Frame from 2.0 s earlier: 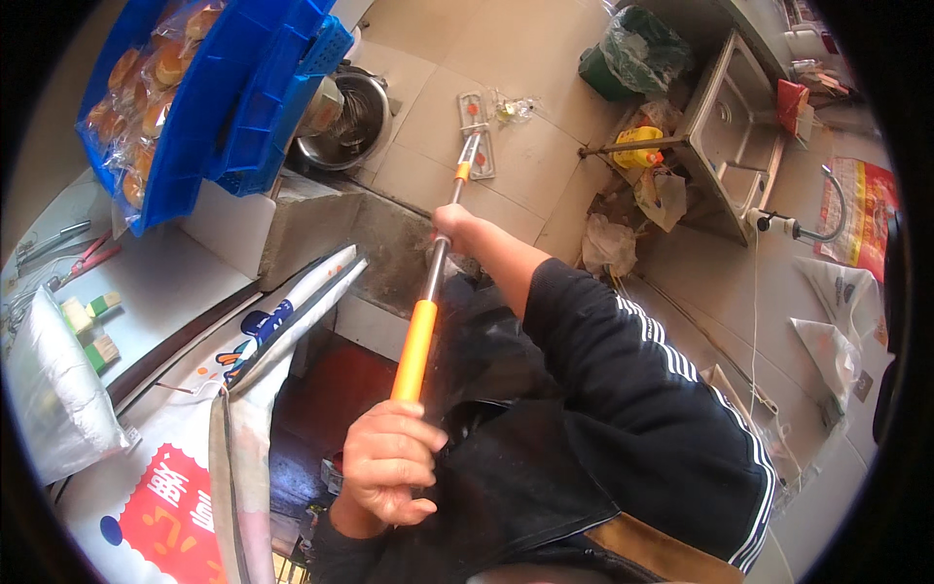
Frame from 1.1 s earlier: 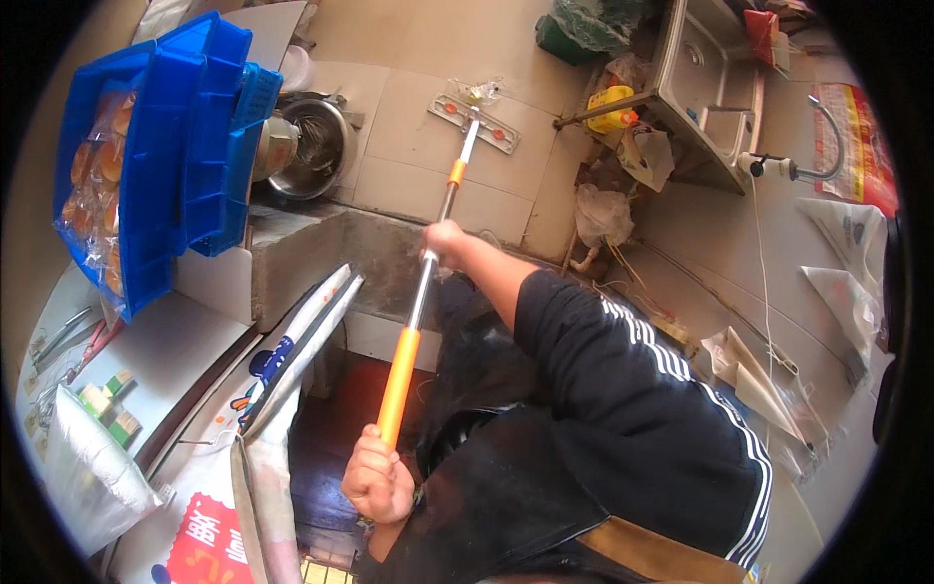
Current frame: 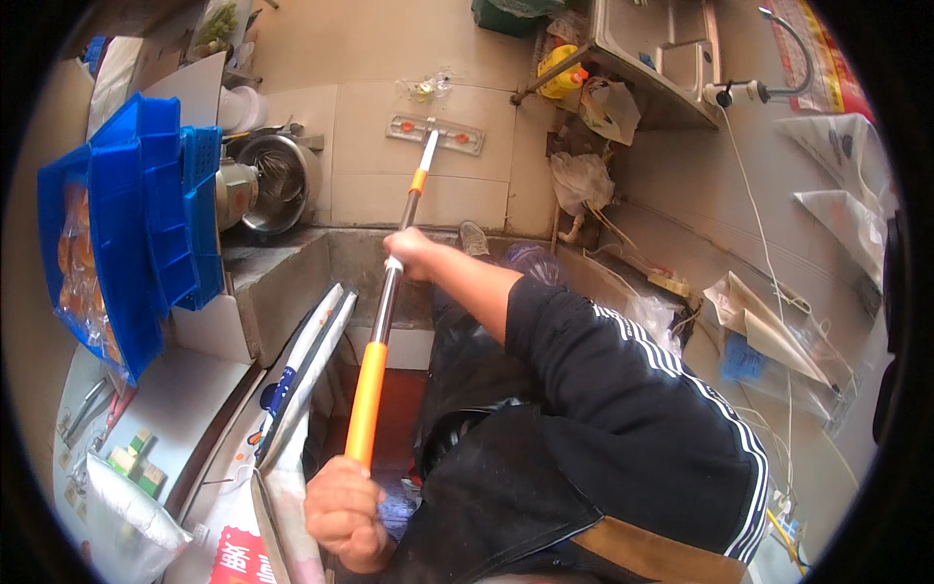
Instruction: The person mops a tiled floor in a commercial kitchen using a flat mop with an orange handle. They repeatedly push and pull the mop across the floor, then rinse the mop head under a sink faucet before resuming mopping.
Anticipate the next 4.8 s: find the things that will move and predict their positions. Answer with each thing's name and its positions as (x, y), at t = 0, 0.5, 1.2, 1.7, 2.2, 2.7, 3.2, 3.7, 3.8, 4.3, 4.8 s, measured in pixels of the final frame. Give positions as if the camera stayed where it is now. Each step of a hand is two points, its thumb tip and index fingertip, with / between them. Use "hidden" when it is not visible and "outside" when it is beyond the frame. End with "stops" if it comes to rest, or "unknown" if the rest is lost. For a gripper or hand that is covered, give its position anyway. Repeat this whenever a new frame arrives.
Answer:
flat mop with orange handle: (393, 272) (408, 309) (442, 295) (443, 245) (451, 280) (467, 242) (454, 224) (435, 283) (415, 302) (400, 229) (336, 306)
left hand: (369, 514)/(370, 526) (287, 540)/(298, 543) (362, 558)/(346, 556) (394, 499)/(401, 511) (303, 510)/(300, 516) (417, 491)/(394, 507) (407, 490)/(415, 496) (345, 510)/(364, 530) (304, 516)/(330, 536) (400, 469)/(394, 497) (257, 577)/(274, 568)
right hand: (383, 246)/(386, 248) (395, 286)/(396, 290) (416, 276)/(416, 280) (420, 222)/(418, 225) (426, 265)/(427, 268) (444, 225)/(444, 226) (434, 211)/(432, 212) (429, 260)/(431, 264) (415, 282)/(415, 285) (400, 200)/(404, 202) (345, 285)/(344, 287)

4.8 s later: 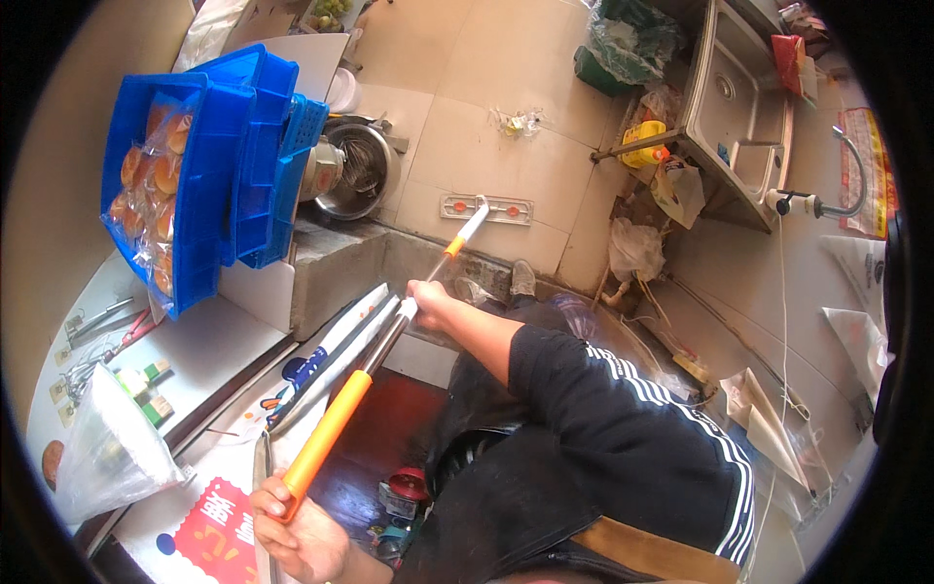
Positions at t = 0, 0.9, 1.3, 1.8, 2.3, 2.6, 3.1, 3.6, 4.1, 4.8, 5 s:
flat mop with orange handle: (407, 310) (534, 166) (554, 163) (587, 162) (559, 166) (573, 154) (557, 153) (569, 170) (580, 152) (557, 225) (548, 228)
left hand: (269, 535)/(285, 531) (521, 334)/(527, 343) (546, 317)/(554, 326) (576, 298)/(544, 302) (556, 370)/(524, 353) (570, 308)/(525, 305) (527, 301)/(477, 295) (533, 350)/(500, 332) (561, 279)/(518, 281) (468, 422)/(440, 393) (479, 449)/(449, 416)
right hand: (406, 290)/(405, 291) (510, 148)/(508, 150) (523, 144)/(530, 154) (563, 144)/(560, 148) (527, 146)/(528, 149) (537, 137)/(537, 140) (525, 136)/(523, 139) (535, 151)/(530, 155) (546, 131)/(542, 136) (531, 201)/(529, 210) (515, 201)/(516, 211)

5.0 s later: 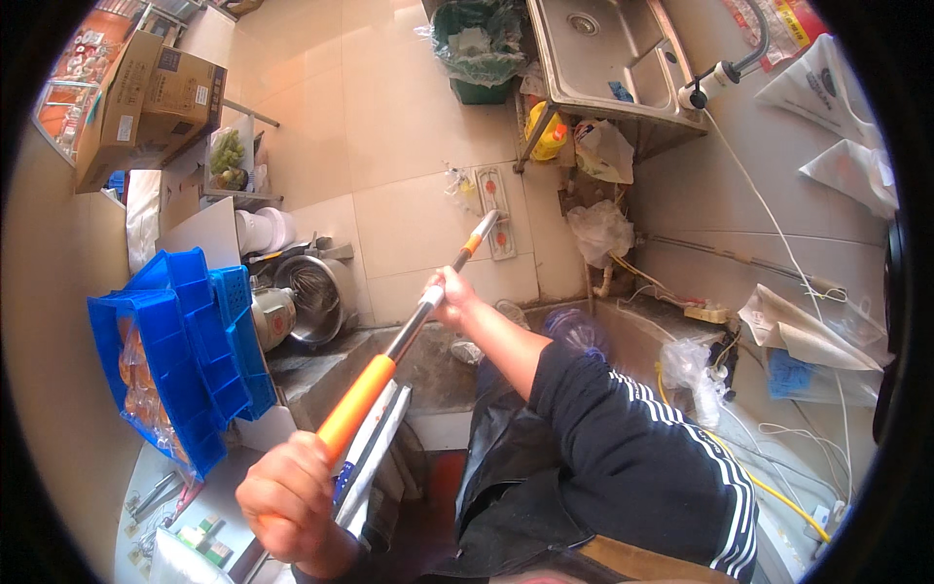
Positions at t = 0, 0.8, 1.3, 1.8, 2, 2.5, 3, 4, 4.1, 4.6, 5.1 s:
flat mop with orange handle: (432, 298) (455, 280) (443, 273) (402, 284) (424, 248) (468, 236) (440, 307) (463, 254) (458, 253) (427, 336) (433, 421)
crumpled clear plastic scrap: (460, 187) (460, 187) (460, 187) (460, 187) (453, 144) (491, 145) stops
left hand: (290, 543)/(309, 520) (475, 557)/(441, 548) (394, 522)/(401, 515) (239, 527)/(289, 527) (352, 494)/(379, 499) (500, 475)/(467, 468) (366, 546)/(383, 548) (480, 426)/(477, 445) (466, 406)/(463, 425) unknown
right hand: (435, 267)/(438, 277) (448, 254)/(460, 260) (438, 247)/(446, 254) (400, 261)/(409, 266) (418, 226)/(425, 233) (452, 218)/(457, 222) (431, 280)/(431, 285) (446, 218)/(446, 227) (438, 207)/(437, 225) (418, 230)/(406, 251) (428, 286)/(429, 298)

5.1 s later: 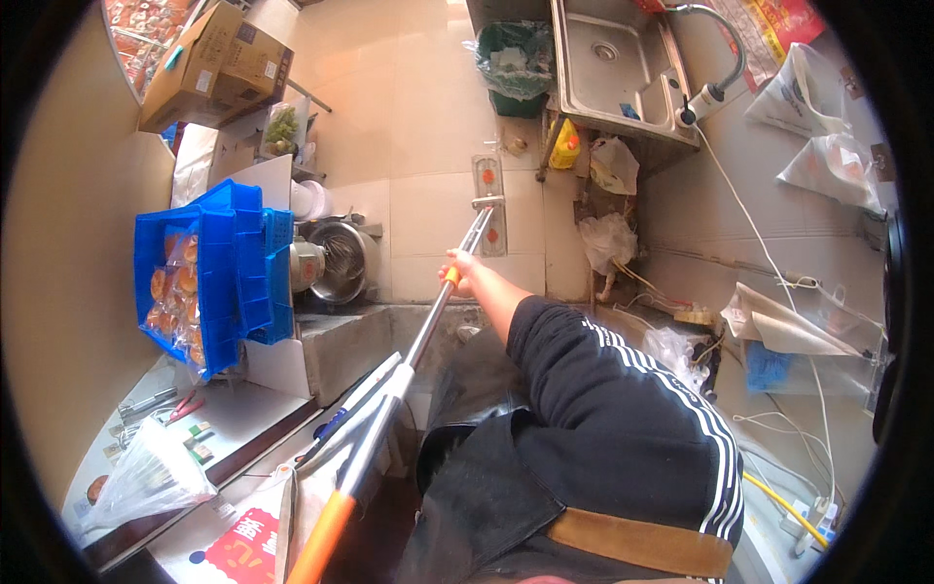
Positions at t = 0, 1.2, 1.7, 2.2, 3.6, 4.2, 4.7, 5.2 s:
flat mop with orange handle: (429, 324) (398, 292) (407, 328) (468, 343) (492, 260) (534, 189) (544, 184) (564, 167)
gooseneck faucet with lever: (712, 93) (712, 93) (712, 93) (730, 51) (720, 93) stops
left hand: outside (398, 399)/(397, 402) (383, 505)/(389, 491) (397, 544)/(411, 524) (398, 465)/(399, 455) (497, 274)/(495, 279) (500, 303)/(501, 299) (523, 285)/(524, 281)
right hand: (445, 251)/(444, 262) (376, 362)/(383, 367) (532, 122)/(548, 134) (608, 18)/(633, 22) (609, 94)/(603, 86) (662, 138)/(672, 134) (659, 110)/(684, 103) (646, 118)/(671, 102)

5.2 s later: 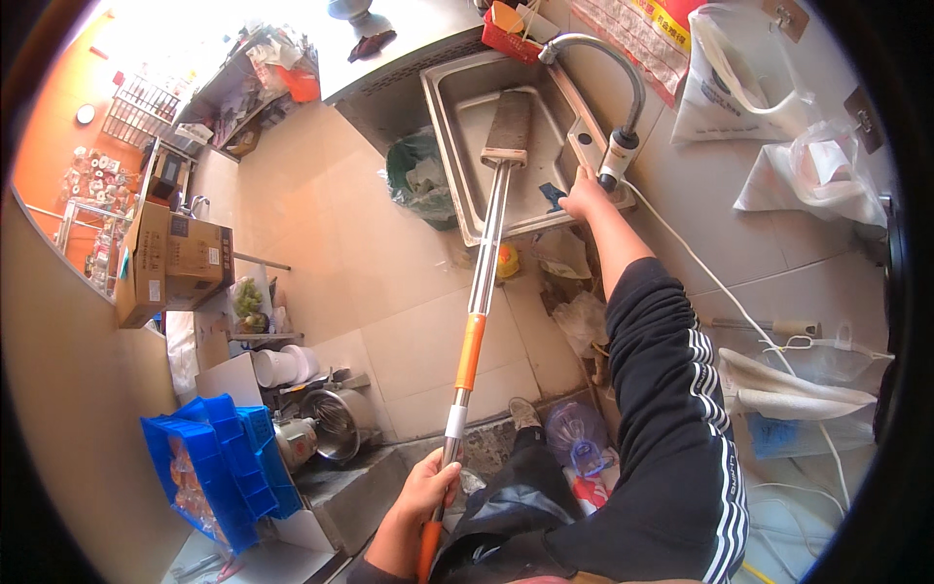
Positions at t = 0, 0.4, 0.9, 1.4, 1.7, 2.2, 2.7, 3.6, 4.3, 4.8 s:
flat mop with orange handle: (476, 324) (473, 319) (448, 331) (464, 308) (444, 341) (444, 346) (444, 333) (450, 319) (437, 363) (445, 330)
left hand: (458, 467)/(463, 457) (452, 459)/(457, 455) (437, 482)/(430, 472) (428, 515)/(420, 499) outside/(401, 579) (386, 564)/(389, 566) (407, 505)/(400, 503) (411, 506)/(406, 498) outside (410, 494)/(405, 492)
right hand: (563, 203)/(586, 166) (536, 212)/(560, 186) (434, 322)/(439, 330) (446, 313)/(449, 318) (452, 241)/(454, 247) (449, 262)/(450, 266) (417, 363)/(421, 368) (432, 328)/(434, 334) (456, 226)/(459, 231) (424, 343)/(427, 351)

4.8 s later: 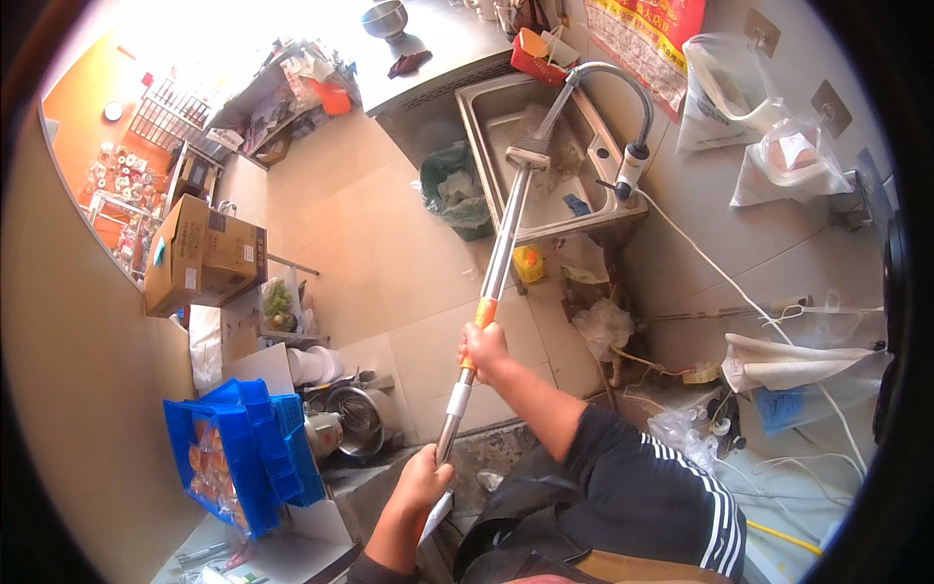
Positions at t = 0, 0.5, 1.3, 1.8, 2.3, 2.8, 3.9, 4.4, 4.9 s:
flat mop with orange handle: (486, 311) (500, 291) (498, 336) (494, 305) (485, 307) (492, 321) (488, 334) (490, 305) (499, 330)
left hand: (448, 463)/(442, 463) (464, 440)/(458, 438) outside/(433, 571) (448, 503)/(442, 502) (457, 484)/(450, 476) (460, 478)/(455, 471) (427, 566)/(431, 556) (450, 485)/(441, 481) outside/(421, 574)
right hand: (464, 325)/(467, 332) (487, 288)/(489, 292) (505, 212)/(506, 216) (478, 302)/(481, 311) (467, 320)/(469, 325) (475, 335)/(477, 338) (495, 238)/(496, 244) (474, 311)/(476, 318) (507, 224)/(509, 229)

